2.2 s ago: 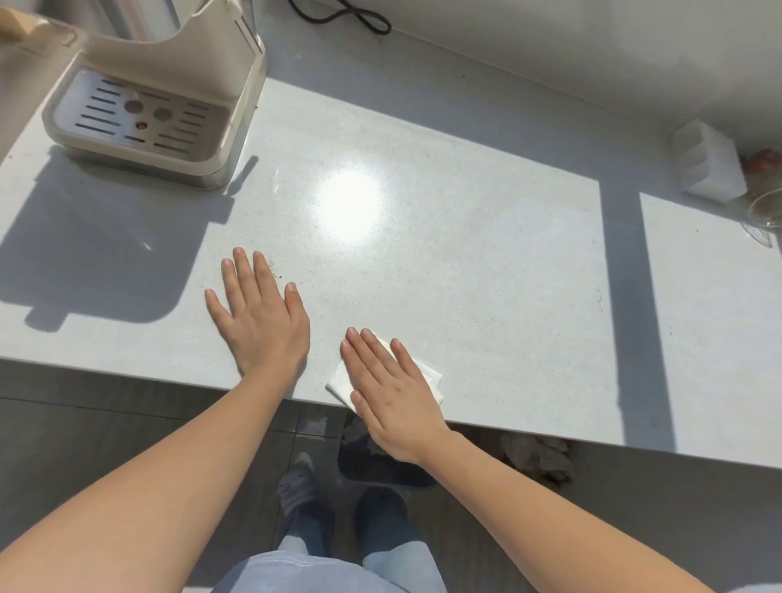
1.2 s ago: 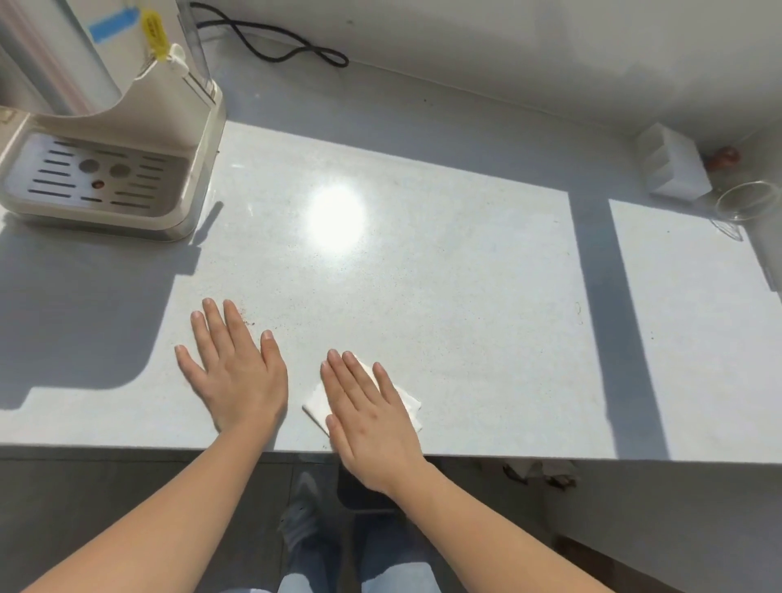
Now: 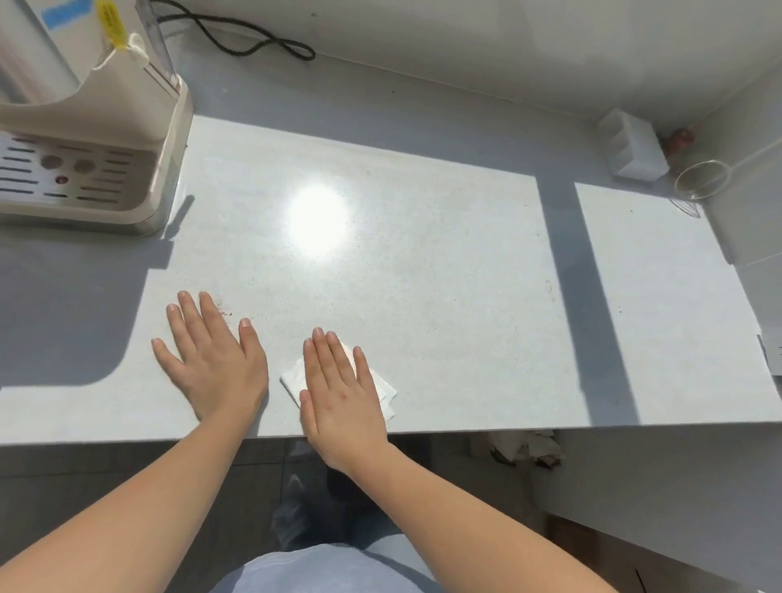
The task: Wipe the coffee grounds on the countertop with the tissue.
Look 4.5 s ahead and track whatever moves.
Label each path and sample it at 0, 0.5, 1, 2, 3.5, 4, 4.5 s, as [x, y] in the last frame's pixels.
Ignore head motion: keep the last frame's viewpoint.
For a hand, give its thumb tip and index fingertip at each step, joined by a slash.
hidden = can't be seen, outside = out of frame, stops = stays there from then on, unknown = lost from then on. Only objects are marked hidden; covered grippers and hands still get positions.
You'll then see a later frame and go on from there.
white paper tissue: [338, 384] [469, 271] [417, 245] [250, 242] [220, 388] [399, 295] [261, 197]
left hand: [238, 324]/[196, 298] [238, 326]/[197, 299] [238, 327]/[196, 298] [222, 314]/[177, 288] [92, 348]/[76, 330] [187, 344]/[142, 319] [180, 341]/[144, 319]
right hand: [309, 387]/[317, 338] [454, 256]/[476, 235] [401, 226]/[421, 202] [219, 244]/[204, 206] [184, 434]/[144, 404] [371, 297]/[366, 258] [222, 191]/[226, 159]

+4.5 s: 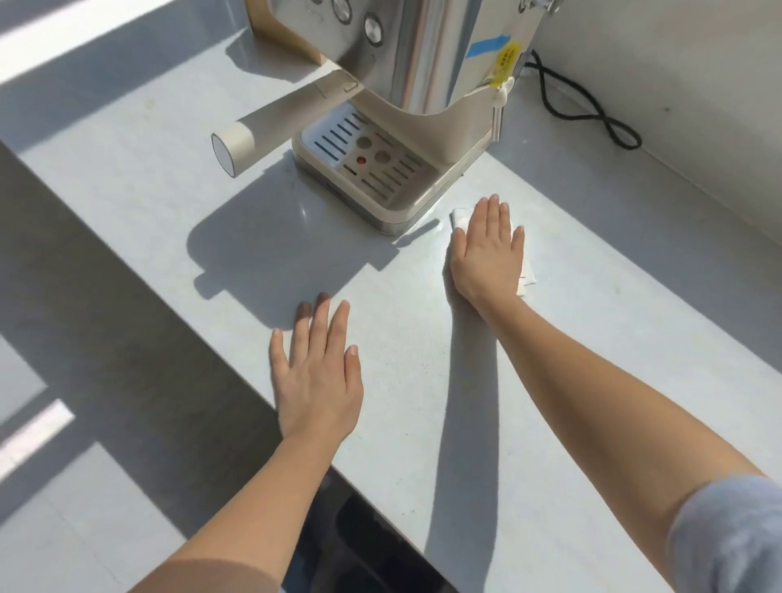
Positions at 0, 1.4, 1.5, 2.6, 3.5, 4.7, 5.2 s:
white paper tissue: [492, 253] [471, 432] [530, 492] [544, 320] [587, 347] outside [602, 558]
left hand: [349, 343]/[336, 302] [344, 345]/[334, 312] [357, 325]/[348, 295] [496, 355]/[488, 311] [499, 353]/[492, 309] [586, 470]/[588, 416] [594, 469]/[587, 419]
right hand: [464, 230]/[486, 203] [433, 422]/[454, 374] [490, 477]/[518, 428] [517, 308]/[535, 269] [558, 327]/[583, 293] [777, 422]/outside [567, 517]/[598, 473]

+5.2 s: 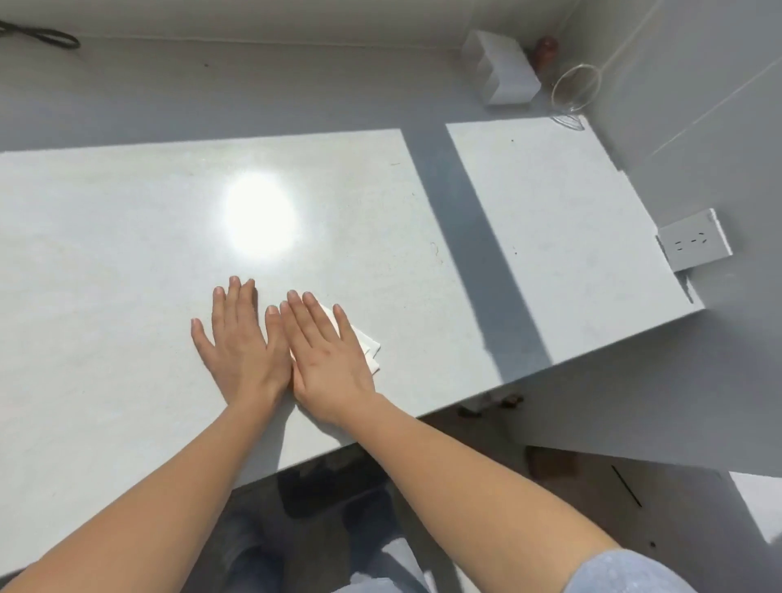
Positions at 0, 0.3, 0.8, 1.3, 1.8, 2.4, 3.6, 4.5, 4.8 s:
white paper tissue: [337, 346] [384, 401] [305, 374] [168, 403] [87, 246] [99, 485] [403, 367] [245, 190] [195, 291]
left hand: [267, 309]/[247, 282] [175, 388]/[181, 338] [127, 377]/[157, 351] outside outside outside [115, 370]/[105, 320] [147, 333]/[125, 292] [128, 326]/[95, 286]
right hand: [293, 352]/[291, 304] [354, 400]/[367, 350] [268, 365]/[293, 317] [118, 416]/[128, 356] [29, 247]/[43, 201] [41, 506]/[43, 437] [377, 348]/[402, 310] [207, 182]/[219, 147] [149, 295]/[144, 247]

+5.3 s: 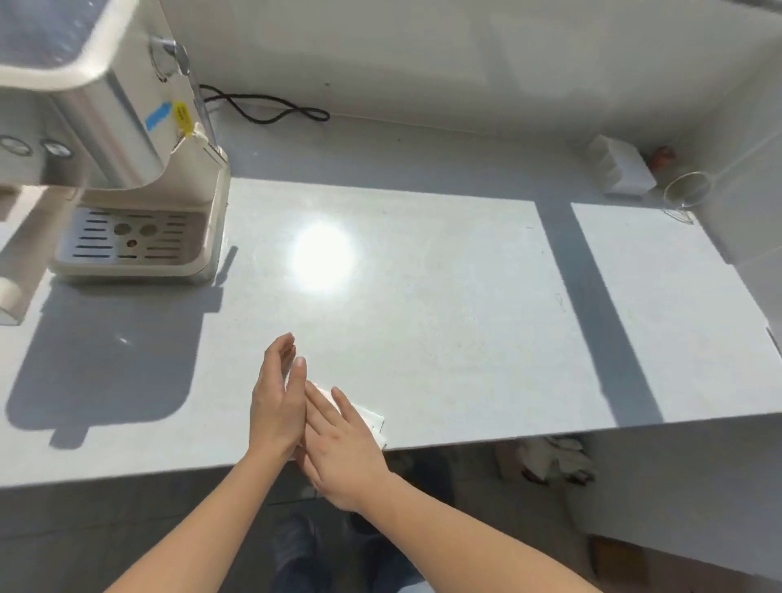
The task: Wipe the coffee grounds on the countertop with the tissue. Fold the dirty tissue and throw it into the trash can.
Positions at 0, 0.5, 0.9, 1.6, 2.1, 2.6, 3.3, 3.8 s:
white paper tissue: [345, 422] [397, 446] [516, 384] [543, 404] [535, 440] [567, 471] [486, 550] [435, 508]
left hand: [299, 356]/[294, 334] [325, 328]/[348, 335] [499, 370]/[515, 374] [509, 377]/[543, 391] [521, 437]/[520, 431] [561, 455]/[565, 454] [482, 530]/[478, 545] [422, 505]/[412, 511]
right hand: [296, 444]/[289, 398] [409, 396]/[378, 392] [557, 336]/[499, 343] [579, 386]/[580, 390] [544, 433]/[559, 421] [556, 484]/[560, 465] [489, 541]/[481, 541] [447, 506]/[445, 503]

